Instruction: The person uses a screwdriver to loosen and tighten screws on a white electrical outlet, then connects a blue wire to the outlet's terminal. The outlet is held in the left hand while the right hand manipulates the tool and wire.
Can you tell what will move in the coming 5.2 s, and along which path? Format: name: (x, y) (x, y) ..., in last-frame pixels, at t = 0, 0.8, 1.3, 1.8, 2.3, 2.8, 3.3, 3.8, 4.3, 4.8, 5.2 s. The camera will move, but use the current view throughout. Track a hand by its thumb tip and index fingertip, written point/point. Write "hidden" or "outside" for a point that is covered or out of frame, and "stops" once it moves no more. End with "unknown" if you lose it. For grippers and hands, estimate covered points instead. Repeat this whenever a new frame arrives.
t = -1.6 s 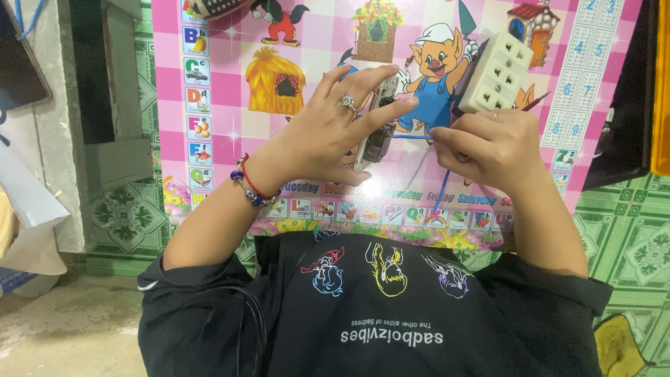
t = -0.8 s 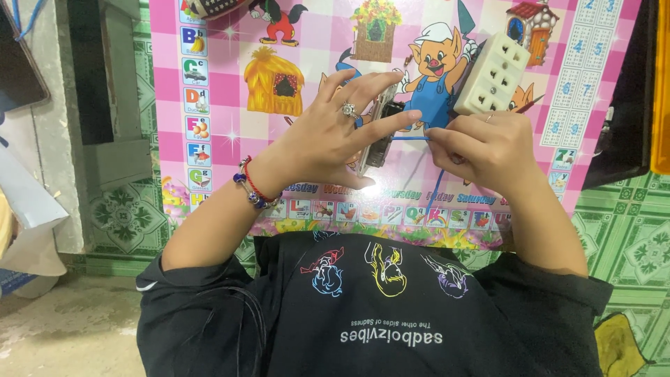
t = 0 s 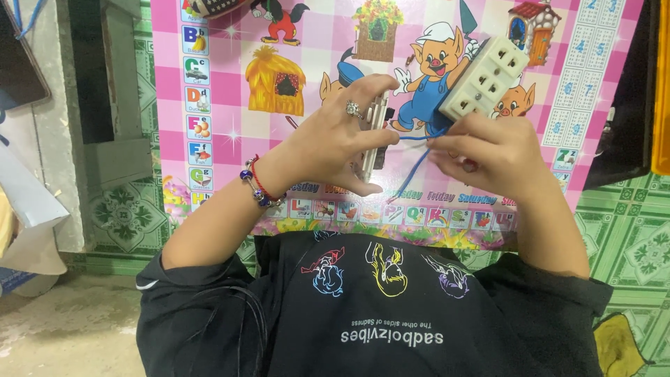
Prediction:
white outlet faceplate with black terminals: (374, 136) (368, 125) stops
blue wire: (422, 157) (408, 158) (404, 160) (393, 155) (412, 142) (409, 143) (408, 145) (412, 143) (412, 130) (414, 137) (415, 137)
red-handled screwdriver: (469, 164) (443, 169) (437, 172) (427, 169) (449, 161) (445, 161) (444, 161) (445, 159) (450, 154) (445, 158) (448, 160)
left hand: (379, 190)/(389, 142) (379, 184)/(390, 132) (374, 181)/(388, 133) (369, 181)/(383, 138) (375, 183)/(387, 131) (401, 155)/(402, 136) (405, 137)/(411, 134) (397, 124)/(395, 136) (403, 144)/(401, 123) (406, 131)/(401, 128) (398, 123)/(403, 130)
right hand: (430, 152)/(434, 148) (412, 156)/(408, 156) (403, 161)/(395, 156) (393, 154)/(388, 152) (415, 146)/(413, 144) (410, 149)/(408, 145) (408, 150)/(406, 143) (407, 149)/(408, 139) (422, 139)/(417, 131) (418, 143)/(414, 137) (419, 142)/(414, 138)

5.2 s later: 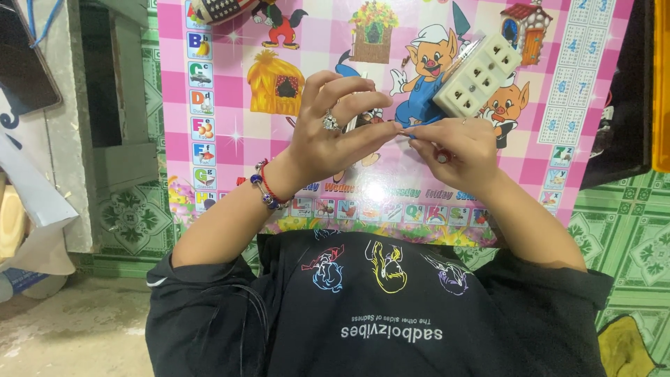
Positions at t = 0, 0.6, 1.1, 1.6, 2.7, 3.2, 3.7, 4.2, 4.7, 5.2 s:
white outlet faceplate with black terminals: (366, 118) (357, 123) (365, 130) (362, 127) (362, 129) (357, 130) (364, 126) (357, 121) (357, 120) (362, 123)
cream three-socket outlet box: (478, 76) (476, 75) (480, 74) (490, 70) (500, 69) (481, 80) (482, 77) (475, 78) (475, 78) (480, 77)
blue wire: (409, 134) (410, 121) (426, 120) (465, 115) (534, 112) (419, 142) (403, 149) (387, 148) (390, 144) (394, 147)
red-handled screwdriver: (443, 156) (470, 154) (489, 152) (531, 149) (576, 143) (473, 164) (444, 166) (437, 162) (430, 158) (429, 154)
left hand: (392, 120)/(396, 126) (398, 164)/(408, 91) (395, 163)/(408, 105) (391, 128)/(398, 95) (386, 128)/(391, 96) (343, 186)/(383, 91) (363, 175)/(397, 91) (358, 170)/(383, 87) (359, 173)/(381, 85) (377, 174)/(391, 99)
right hand: (414, 139)/(410, 136) (446, 127)/(428, 131) (472, 127)/(471, 119) (521, 121)/(524, 123) (582, 115)/(580, 116) (436, 143)/(443, 139) (412, 147)/(414, 140) (388, 149)/(398, 144) (404, 136)/(402, 135) (406, 130)/(402, 132)

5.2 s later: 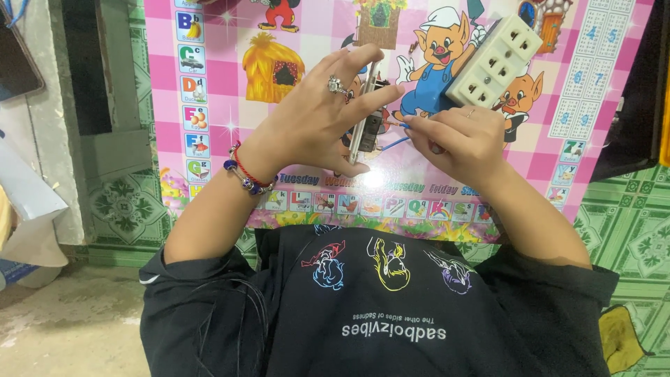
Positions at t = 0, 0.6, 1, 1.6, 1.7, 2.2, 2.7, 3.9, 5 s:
white outlet faceplate with black terminals: (366, 113) (370, 113) (371, 120) (373, 124) (374, 124) (376, 126) (375, 121) (372, 118) (378, 125)
blue wire: (399, 139) (400, 141) (399, 141) (399, 143) (397, 145) (399, 147) (416, 133) (399, 134) (403, 146)
red-handled screwdriver: (437, 148) (434, 148) (435, 151) (433, 152) (430, 157) (431, 155) (502, 122) (488, 125) (435, 154)
left hand: (381, 168)/(399, 89) (375, 166)/(401, 94) (374, 172)/(399, 100) (380, 176)/(400, 106) (382, 178)/(401, 105) (385, 184)/(407, 126) (380, 173)/(394, 114) (383, 162)/(386, 108) (391, 179)/(388, 116)
right hand: (412, 121)/(408, 124) (405, 130)/(407, 127) (409, 129)/(408, 127) (403, 133)/(406, 127) (398, 138)/(406, 131) (401, 135)/(413, 135) (391, 165)/(418, 157) (403, 142)/(399, 143) (404, 137)/(406, 131)

